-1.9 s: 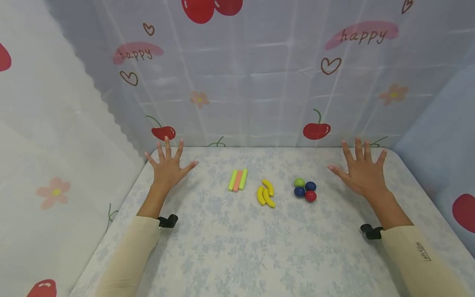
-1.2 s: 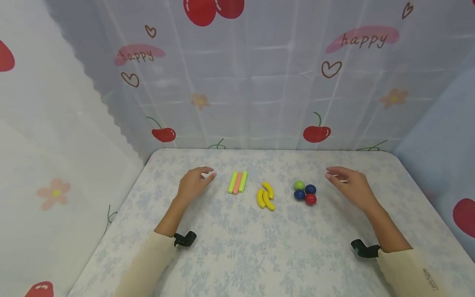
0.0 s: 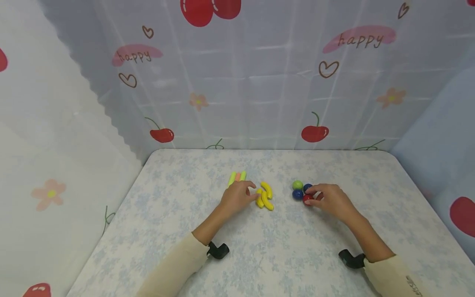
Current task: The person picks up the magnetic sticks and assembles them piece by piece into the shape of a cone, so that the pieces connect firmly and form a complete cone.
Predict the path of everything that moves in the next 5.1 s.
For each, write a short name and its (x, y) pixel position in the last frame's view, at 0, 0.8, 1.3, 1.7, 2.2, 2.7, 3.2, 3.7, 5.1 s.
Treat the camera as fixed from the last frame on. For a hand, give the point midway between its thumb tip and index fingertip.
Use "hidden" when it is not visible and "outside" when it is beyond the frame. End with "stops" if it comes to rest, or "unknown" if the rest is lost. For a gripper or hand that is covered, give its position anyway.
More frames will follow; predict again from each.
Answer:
yellow curved magnetic stick: (259, 199) (257, 197) (252, 203) (251, 217) (251, 228) (253, 230) (254, 237) stops
red magnetic ball: (307, 200) (307, 202) (304, 203) (288, 208) (268, 213) (259, 213) (254, 217) stops
left hand: (260, 192) (260, 198) (257, 201) (257, 213) (257, 225) (258, 224) (257, 219) stops
right hand: (308, 199) (308, 204) (305, 204) (290, 210) (269, 213) (260, 213) (256, 217) (270, 193) (270, 188)

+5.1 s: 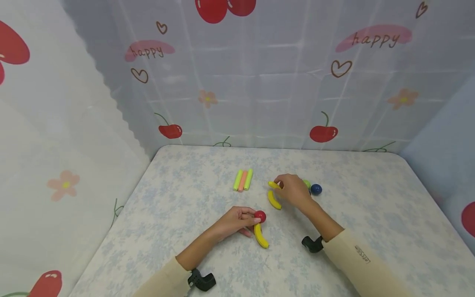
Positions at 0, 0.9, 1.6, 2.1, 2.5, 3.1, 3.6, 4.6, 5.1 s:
yellow curved magnetic stick: (260, 237) (260, 236) (260, 237) (259, 238) (257, 242) (248, 235) stops
red magnetic ball: (260, 217) (259, 216) (259, 216) (258, 218) (255, 223) (246, 217) (242, 216) stops
yellow curved magnetic stick: (275, 186) (275, 208) (273, 210) (272, 211) (268, 213) (260, 210) (255, 207) stops
left hand: (262, 219) (262, 218) (261, 219) (261, 218) (261, 218) (253, 211) stops
right hand: (276, 188) (274, 209) (273, 211) (272, 212) (268, 214) (271, 211) (275, 207) (312, 186) (319, 188)

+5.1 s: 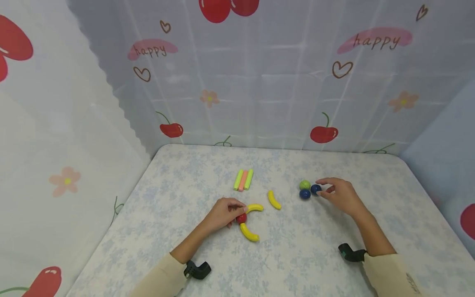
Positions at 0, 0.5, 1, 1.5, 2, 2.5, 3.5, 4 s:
blue magnetic ball: (316, 190) (317, 193) (319, 191) (299, 196) (280, 210) (274, 213) (268, 213) (264, 210)
right hand: (319, 188) (318, 192) (319, 191) (300, 197) (281, 210) (274, 215) (269, 214) (265, 211)

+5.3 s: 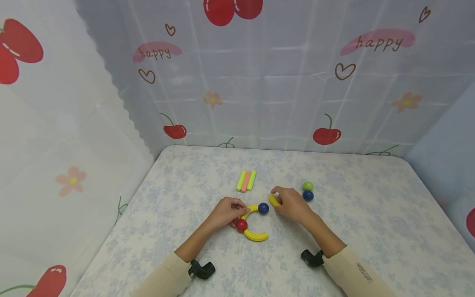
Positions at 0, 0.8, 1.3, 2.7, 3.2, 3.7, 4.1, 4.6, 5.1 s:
yellow curved magnetic stick: (255, 237) (255, 236) (255, 235) (262, 238) (260, 238) (270, 239) (278, 237) (282, 231) (281, 227)
red magnetic ball: (241, 225) (242, 224) (242, 224) (246, 231) (246, 231) (255, 240) (266, 245) (273, 243) (274, 242)
yellow curved magnetic stick: (250, 210) (249, 209) (248, 209) (247, 216) (247, 216) (246, 225) (251, 237) (255, 242) (255, 242)
blue magnetic ball: (263, 209) (263, 208) (262, 206) (260, 207) (260, 209) (254, 212) (248, 220) (246, 226) (246, 226)
yellow curved magnetic stick: (275, 201) (281, 204) (281, 207) (277, 210) (278, 211) (268, 205) (259, 207) (254, 211) (253, 210)
left hand: (251, 211) (251, 210) (251, 209) (253, 207) (273, 204) (267, 206) (260, 209) (257, 214) (257, 212)
right hand: (275, 201) (281, 207) (280, 208) (281, 218) (267, 241) (271, 237) (276, 234) (278, 229) (282, 216)

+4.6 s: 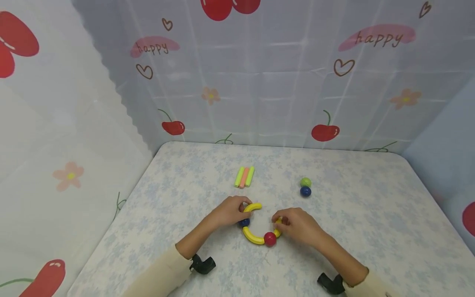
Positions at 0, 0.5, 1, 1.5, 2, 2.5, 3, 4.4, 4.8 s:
blue magnetic ball: (306, 191) (306, 191) (306, 191) (304, 191) (298, 195) (278, 199) (265, 203) (263, 205) (261, 205)
right hand: (276, 225) (280, 212) (306, 186) (305, 192) (299, 197) (280, 200) (266, 205) (280, 222) (279, 218)

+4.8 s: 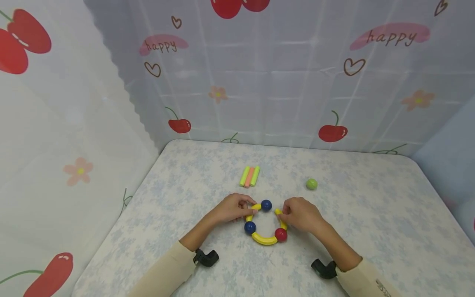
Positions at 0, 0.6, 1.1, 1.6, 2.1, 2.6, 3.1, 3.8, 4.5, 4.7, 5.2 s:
lime green straight magnetic stick: (255, 176) (255, 176) (255, 176) (255, 176) (254, 176) (255, 178) (260, 179) (265, 181) (270, 184) (271, 186) (271, 189)
right hand: (284, 219) (282, 217) (280, 202) (267, 182) (261, 176) (262, 176) (264, 178) (267, 180) (272, 182) (273, 185) (272, 189)

